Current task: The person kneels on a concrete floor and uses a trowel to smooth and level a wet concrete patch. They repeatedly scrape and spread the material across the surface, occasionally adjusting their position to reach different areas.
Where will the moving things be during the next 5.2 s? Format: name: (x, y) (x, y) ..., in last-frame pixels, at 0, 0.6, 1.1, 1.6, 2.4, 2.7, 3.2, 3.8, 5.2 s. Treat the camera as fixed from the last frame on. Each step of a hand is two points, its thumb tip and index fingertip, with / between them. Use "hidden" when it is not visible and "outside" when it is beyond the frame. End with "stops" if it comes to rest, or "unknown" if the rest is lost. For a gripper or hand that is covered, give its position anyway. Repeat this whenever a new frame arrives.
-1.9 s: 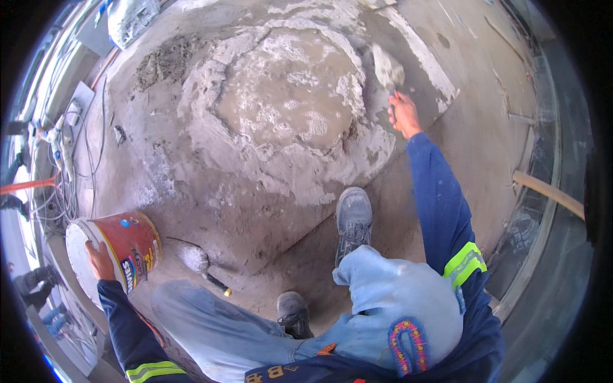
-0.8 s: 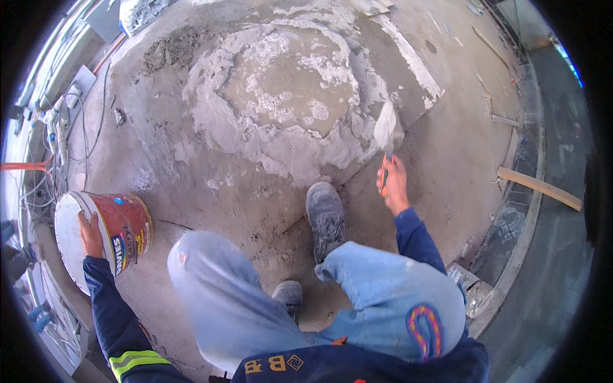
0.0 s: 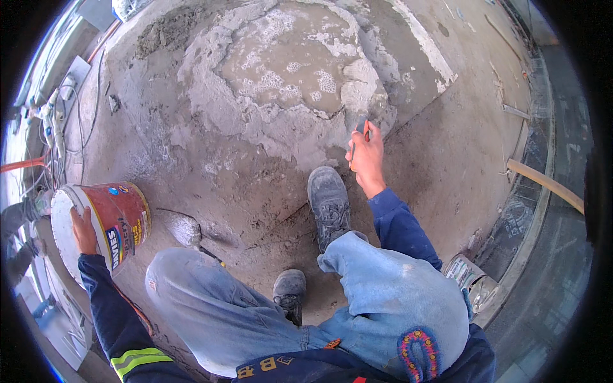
trowel with orange and grey handle: (362, 113) (383, 93) (346, 140) (332, 89) (300, 152) (305, 116) (287, 97) (259, 113) (216, 103)
right hand: (354, 132)/(361, 124) (363, 132)/(370, 122) (341, 162)/(339, 159) (335, 120)/(349, 100) (335, 153)/(327, 140) (348, 116)/(340, 103) (323, 112)/(319, 95) (297, 116)/(292, 104) (242, 120)/(240, 104)

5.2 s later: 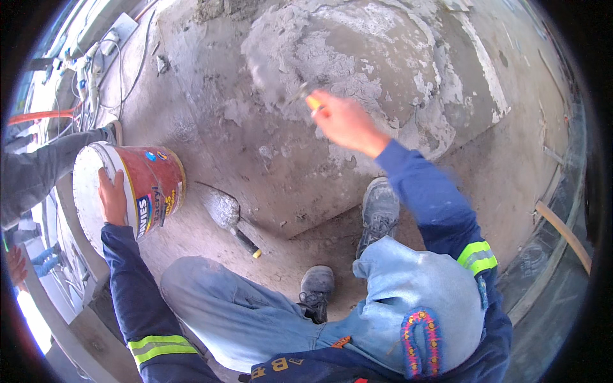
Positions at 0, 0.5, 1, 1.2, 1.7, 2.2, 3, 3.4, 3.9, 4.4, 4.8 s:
trowel with orange and grey handle: (289, 86) (305, 72) (260, 78) (272, 61) (340, 41) (392, 169) (410, 99) (417, 149) (421, 100) (471, 94) (455, 62)
left hand: (117, 171)/(103, 166) (117, 173)/(103, 168) (119, 174)/(106, 168) (117, 175)/(104, 170) (114, 175)/(101, 170) (108, 176)/(98, 171) (110, 174)/(98, 169) (108, 174)/(94, 168) (109, 174)/(96, 169) (111, 176)/(99, 170) (108, 184)/(95, 178)
right hand: (316, 111)/(315, 93) (333, 96)/(338, 92) (271, 99)/(277, 99) (282, 82)/(291, 78) (342, 58)/(344, 58) (425, 175)/(425, 161) (449, 126)/(448, 114) (449, 157)/(450, 143) (455, 116)/(452, 118) (472, 118)/(470, 116) (458, 80)/(460, 74)

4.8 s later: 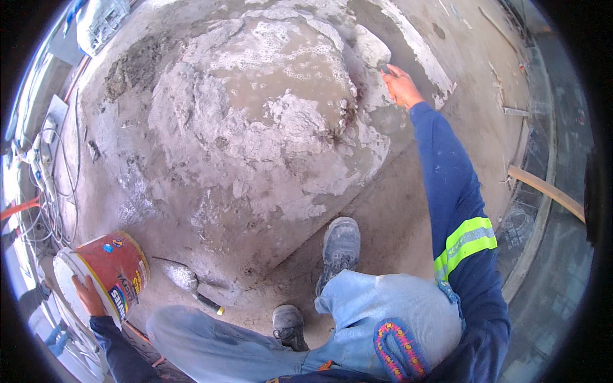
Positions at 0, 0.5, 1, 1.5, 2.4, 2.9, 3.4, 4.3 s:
trowel with orange and grey handle: (377, 56) (372, 113) (356, 103) (351, 178) (329, 96) (369, 194) (335, 163) (347, 35)
left hand: (84, 276)/(73, 273) (83, 273)/(72, 269) (82, 267)/(70, 262) (82, 266)/(70, 262) (82, 267)/(69, 263) (81, 269)/(71, 265) (80, 271)/(69, 267) (234, 350)/(216, 339)
right hand: (383, 77)/(387, 68) (384, 135)/(385, 119) (354, 160)/(364, 128) (351, 207)/(357, 185) (346, 152)/(346, 117) (366, 231)/(369, 212) (333, 208)/(334, 185) (356, 43)/(350, 38)

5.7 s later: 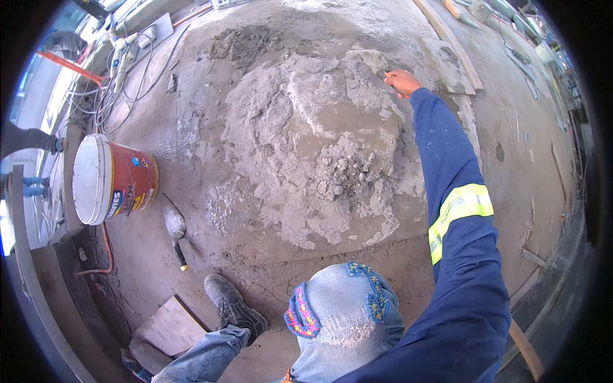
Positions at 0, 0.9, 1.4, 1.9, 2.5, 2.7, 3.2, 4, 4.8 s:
trowel with orange and grey handle: (377, 68) (400, 206) (400, 158) (428, 177) (383, 200) (383, 180) (381, 142) (255, 82) (348, 61)
left hand: (182, 332)/(175, 323) (131, 290)/(131, 281) (149, 261)/(150, 248) (152, 268)/(152, 256) (153, 262)/(153, 250) (153, 266)/(153, 254) (156, 264)/(156, 252) (120, 176)/(118, 161) (113, 178)/(106, 155)
right hand: (385, 80)/(386, 77) (389, 232)/(388, 227) (395, 183)/(394, 173) (405, 223)/(421, 204) (378, 221)/(377, 211) (370, 202)/(374, 190) (374, 191)/(389, 168) (259, 97)/(265, 95) (360, 88)/(371, 84)

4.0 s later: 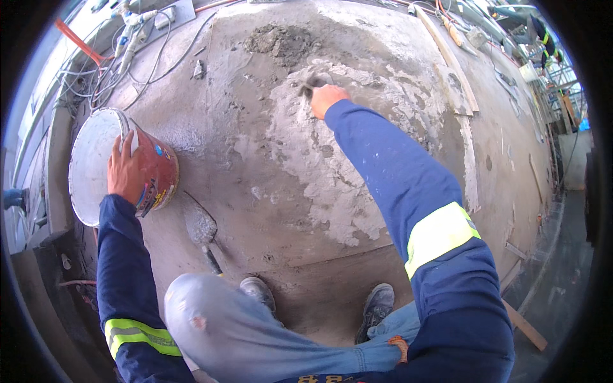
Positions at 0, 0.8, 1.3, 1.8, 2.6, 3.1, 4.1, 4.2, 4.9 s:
trowel with orange and grey handle: (311, 84) (389, 80) (355, 64) (394, 84) (365, 80) (408, 94) (371, 66) (367, 66) (405, 84)
left hand: (140, 167)/(138, 148) (131, 169)/(125, 138) (127, 168)/(124, 142) (130, 171)/(124, 146) (131, 169)/(125, 147) (131, 169)/(126, 145) (133, 169)/(126, 146) (133, 167)/(127, 144) (128, 179)/(124, 155)
right hand: (316, 99)/(317, 98) (401, 106)/(405, 102) (376, 70)/(370, 62) (426, 102)/(419, 89) (395, 89)/(392, 84) (417, 102)/(420, 109) (384, 74)/(388, 75) (381, 73)/(384, 75) (419, 101)/(422, 92)

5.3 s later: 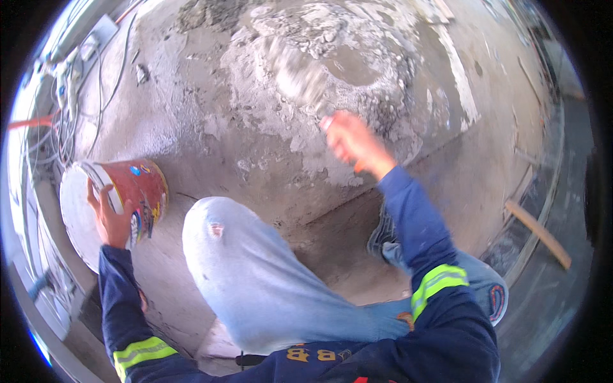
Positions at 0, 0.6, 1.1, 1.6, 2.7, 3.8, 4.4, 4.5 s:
trowel with orange and grey handle: (312, 98) (300, 150) (357, 86) (405, 152) (377, 169) (365, 186) (351, 125) (362, 101)
right hand: (331, 123)/(334, 127) (304, 164)/(305, 172) (363, 128)/(372, 116) (395, 162)/(395, 163) (365, 177)/(367, 177) (346, 197)/(348, 196) (328, 147)/(337, 143) (342, 137)/(355, 129)

